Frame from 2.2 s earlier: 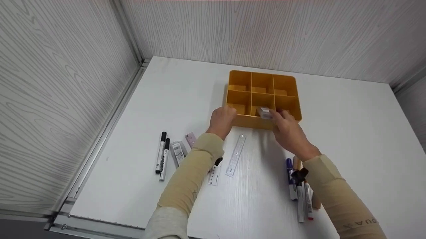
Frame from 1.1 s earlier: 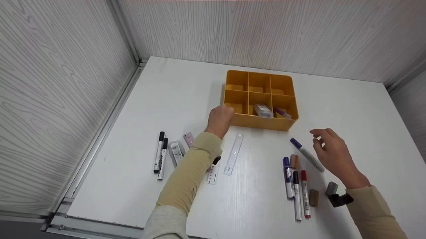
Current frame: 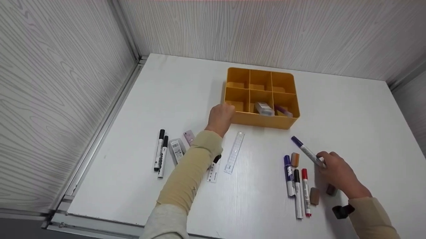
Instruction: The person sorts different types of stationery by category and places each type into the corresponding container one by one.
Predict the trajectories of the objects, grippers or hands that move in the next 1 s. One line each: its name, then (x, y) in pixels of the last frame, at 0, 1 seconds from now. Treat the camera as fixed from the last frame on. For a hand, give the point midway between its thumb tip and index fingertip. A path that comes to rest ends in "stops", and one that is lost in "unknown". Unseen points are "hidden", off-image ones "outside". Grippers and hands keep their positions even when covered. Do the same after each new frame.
slim white marker with purple cap: (308, 152) (315, 146)
right hand: (313, 160) (322, 153)

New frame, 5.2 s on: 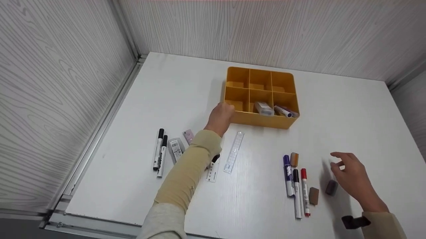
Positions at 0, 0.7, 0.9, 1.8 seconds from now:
gray eraser: (331, 187) (331, 187) (332, 184) (329, 171)
left hand: (226, 110) (230, 107) (232, 104) (228, 106)
right hand: (328, 156) (321, 178) (321, 180) (322, 168)

